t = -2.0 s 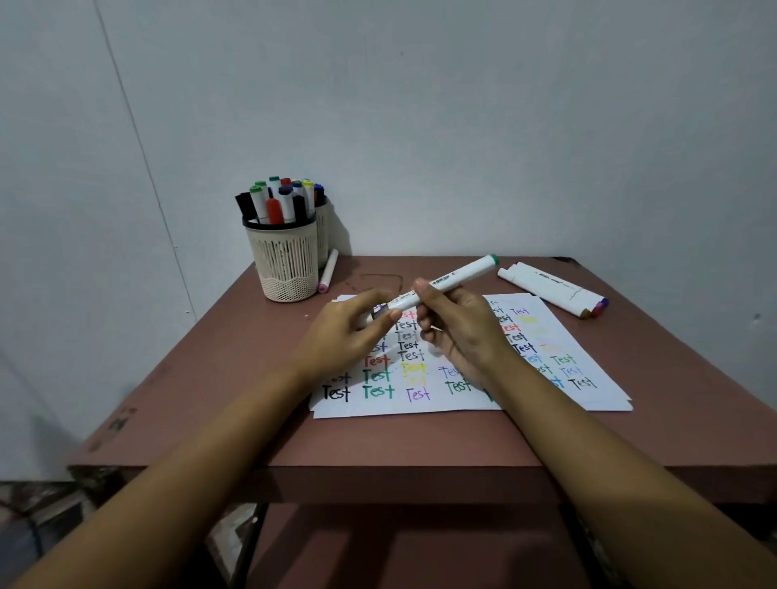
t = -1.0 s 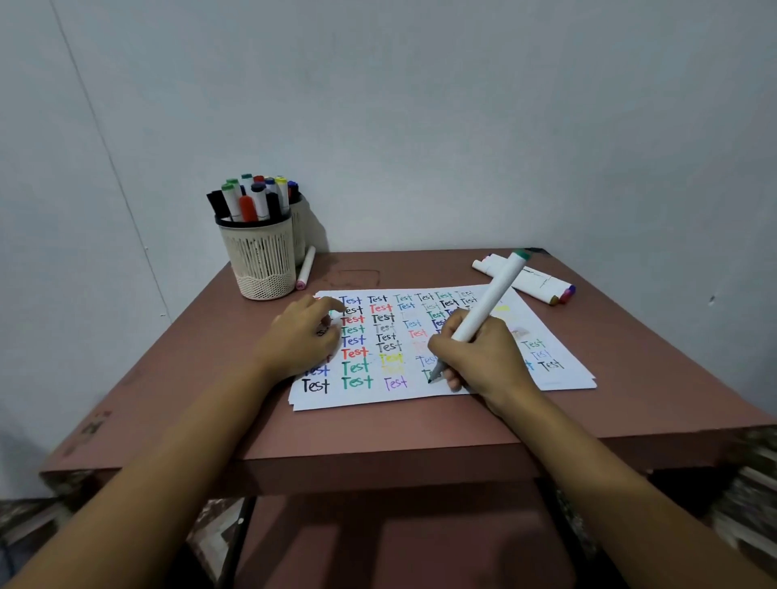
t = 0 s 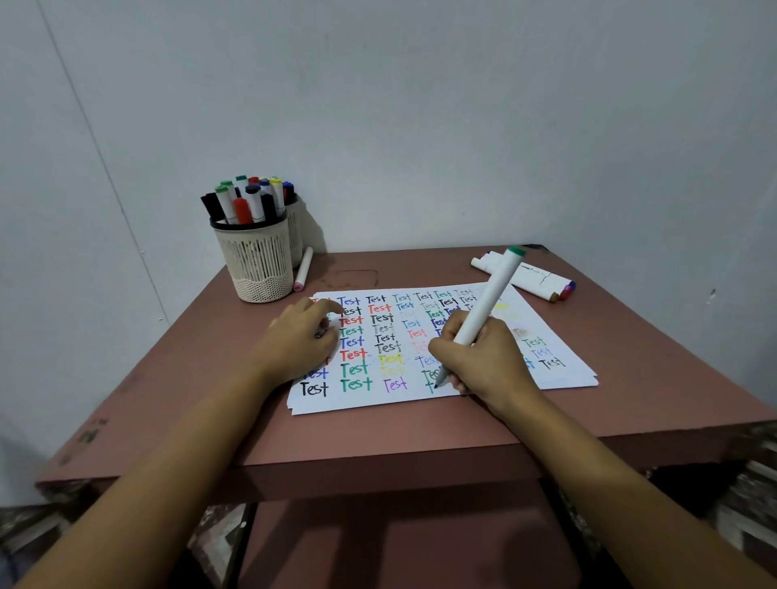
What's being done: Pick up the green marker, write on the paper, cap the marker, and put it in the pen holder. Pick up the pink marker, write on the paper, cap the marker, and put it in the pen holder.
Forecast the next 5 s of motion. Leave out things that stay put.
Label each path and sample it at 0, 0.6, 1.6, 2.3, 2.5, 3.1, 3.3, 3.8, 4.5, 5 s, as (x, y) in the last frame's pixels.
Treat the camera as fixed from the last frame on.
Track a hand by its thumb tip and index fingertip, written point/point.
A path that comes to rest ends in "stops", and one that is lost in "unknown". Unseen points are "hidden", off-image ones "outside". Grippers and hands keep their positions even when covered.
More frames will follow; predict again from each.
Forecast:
white marker with green ends: (482, 311) (481, 306) (479, 305) (479, 257) (447, 264) (409, 280) (408, 281) (410, 281) (252, 191) (232, 163)
left hand: (335, 324)/(341, 309) (335, 322)/(341, 308) (336, 322)/(341, 307) (338, 310)/(357, 297) (345, 309)/(361, 283) (358, 307)/(364, 267) (358, 296)/(361, 287) (365, 295)/(367, 285) (221, 149)/(206, 121) (212, 114)/(205, 91)
right hand: (434, 343)/(450, 347) (436, 338)/(452, 343) (438, 333)/(454, 341) (425, 256)/(435, 274) (403, 274)/(403, 276) (368, 286)/(370, 288) (372, 279)/(369, 286) (373, 279)/(368, 288) (385, 320)/(380, 316) (381, 316)/(375, 312)

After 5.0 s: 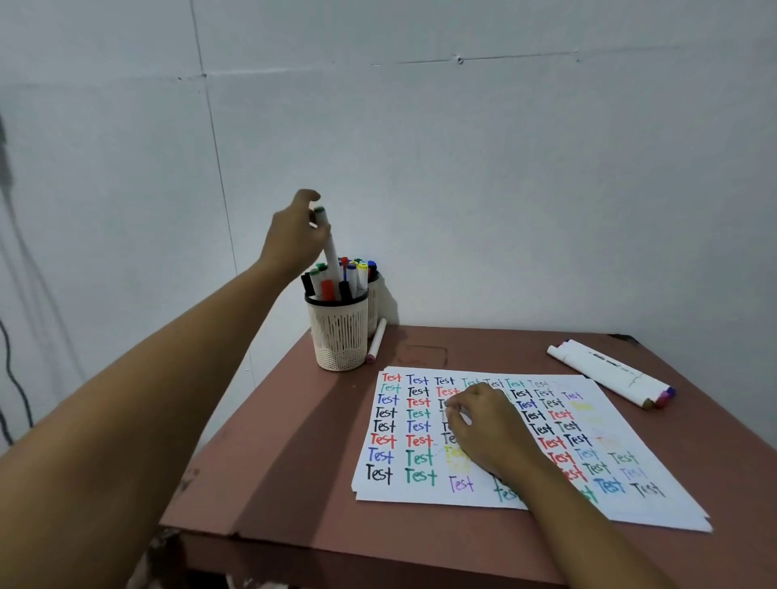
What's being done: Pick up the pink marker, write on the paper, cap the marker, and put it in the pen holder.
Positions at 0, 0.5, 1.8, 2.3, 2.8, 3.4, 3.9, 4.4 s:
white marker with green ends: (330, 251) hidden (343, 285) stops
white marker with pink ends: (376, 340) (376, 340) (384, 358) (427, 321) (456, 365) (465, 373) (534, 373) (668, 406)
left hand: (321, 215)/(318, 197) (341, 276)/(339, 261) (359, 384)/(326, 373) (342, 363)/(331, 356) (428, 389)/(427, 368) (435, 392)/(434, 372) (405, 413)/(405, 383) (401, 407)/(402, 386)
right hand: (448, 401)/(443, 395) (448, 402)/(444, 393) (386, 352)/(379, 345) (430, 305)/(437, 312) (483, 349)/(481, 355) (442, 370)/(442, 380) (501, 361)/(507, 367) (593, 429)/(608, 441)

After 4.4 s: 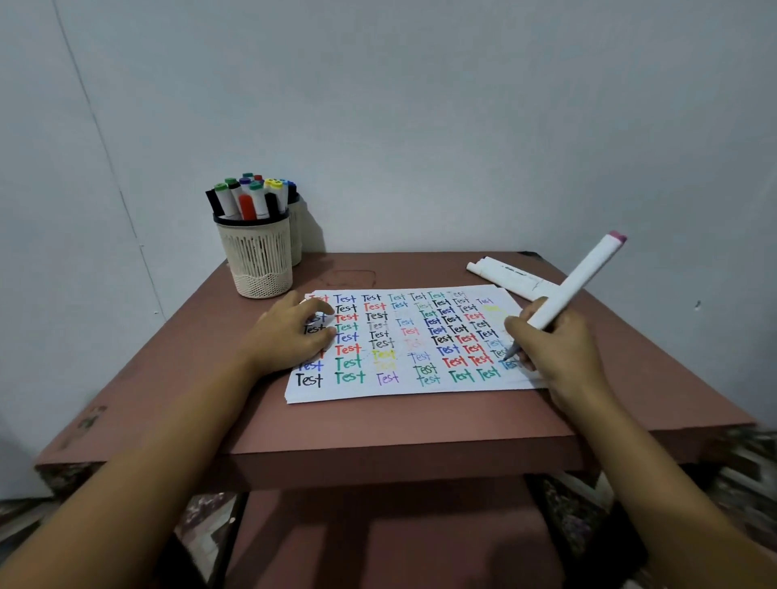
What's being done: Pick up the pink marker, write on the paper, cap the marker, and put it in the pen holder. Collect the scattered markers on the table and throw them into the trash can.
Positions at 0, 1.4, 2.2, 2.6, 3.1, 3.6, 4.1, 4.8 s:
white marker with pink ends: (567, 291) (580, 309) (580, 307) (590, 309) (584, 306) (604, 297) (463, 254) (407, 271)
left hand: (335, 326)/(335, 307) (338, 326)/(338, 314) (337, 327)/(338, 315) (338, 326)/(339, 313) (337, 327)/(339, 313) (312, 299)/(318, 276) (350, 310)/(353, 281) (361, 302)/(365, 295)
right hand: (508, 323)/(519, 330) (523, 342)/(528, 345) (525, 341)/(532, 345) (535, 336)/(535, 339) (531, 337)/(537, 343) (538, 315)/(544, 328) (418, 272)/(418, 279) (368, 284)/(368, 286)

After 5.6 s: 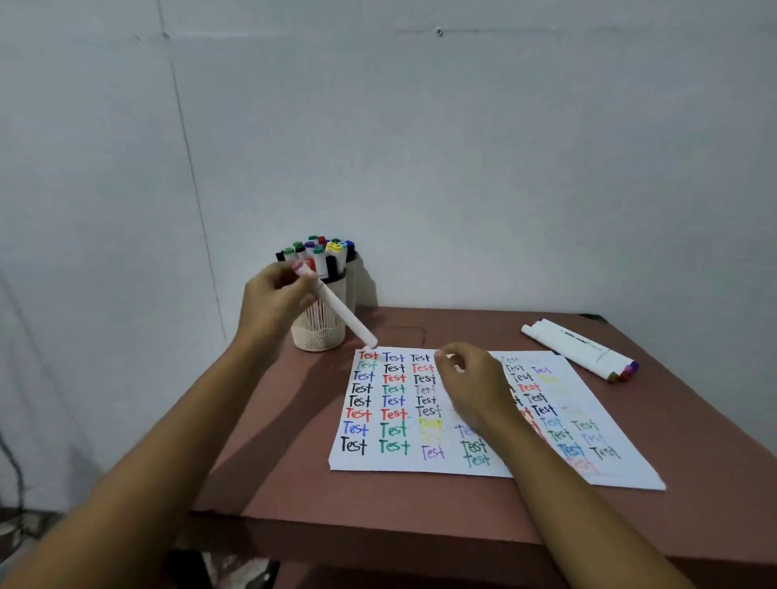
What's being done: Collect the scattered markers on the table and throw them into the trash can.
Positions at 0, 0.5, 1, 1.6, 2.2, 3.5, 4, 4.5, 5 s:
white marker with pink ends: (336, 305) (287, 205) (295, 229) (304, 255) (304, 255) hidden hidden hidden hidden
bunch of white markers: (580, 349) (580, 349) (580, 349) (580, 349) (556, 330) (702, 388) outside outside outside
left hand: (312, 275)/(314, 268) (275, 161)/(272, 146) (307, 241)/(304, 232) (424, 364)/(420, 349) (430, 369)/(429, 354) (604, 368)/(601, 358) outside outside outside
right hand: (438, 350)/(438, 352) (421, 373)/(422, 367) (424, 373)/(423, 369) (468, 335)/(461, 334) (558, 346)/(549, 329) (714, 423)/(704, 396) outside outside outside

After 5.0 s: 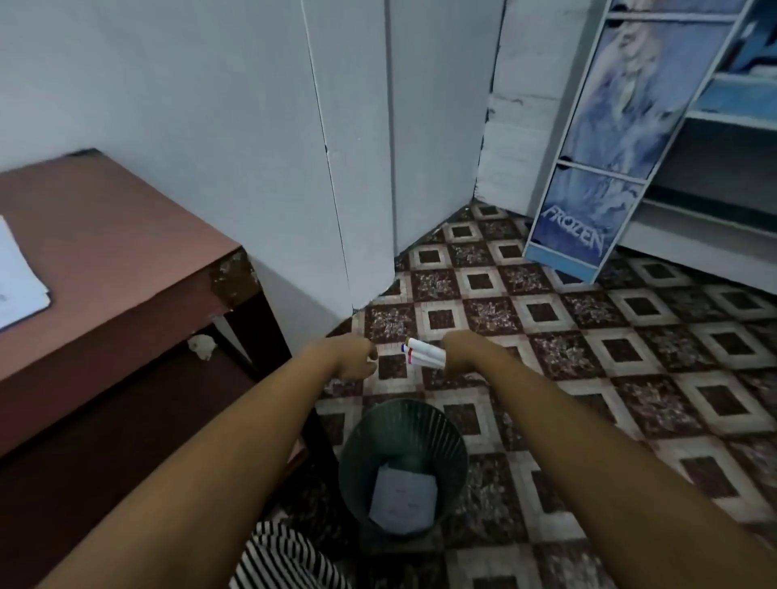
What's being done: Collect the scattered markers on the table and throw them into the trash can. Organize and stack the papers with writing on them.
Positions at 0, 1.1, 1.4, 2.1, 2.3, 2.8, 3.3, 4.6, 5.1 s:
bunch of white markers: (431, 355) (401, 490) (401, 490) (401, 490) hidden hidden hidden hidden hidden
stack of papers with colorful writing: (12, 279) (12, 279) (12, 279) (12, 279) (12, 279) (12, 279) (12, 279) outside outside
left hand: (374, 362)/(368, 361) (378, 411)/(375, 413) (385, 371)/(384, 373) (383, 239)/(379, 233) (360, 188)/(359, 179) (73, 143)/(87, 132) outside outside outside
right hand: (445, 375)/(451, 363) (421, 411)/(424, 415) (430, 372)/(433, 377) (437, 235)/(435, 237) (413, 181)/(408, 180) (178, 128)/(175, 125) outside/(12, 257) outside outside

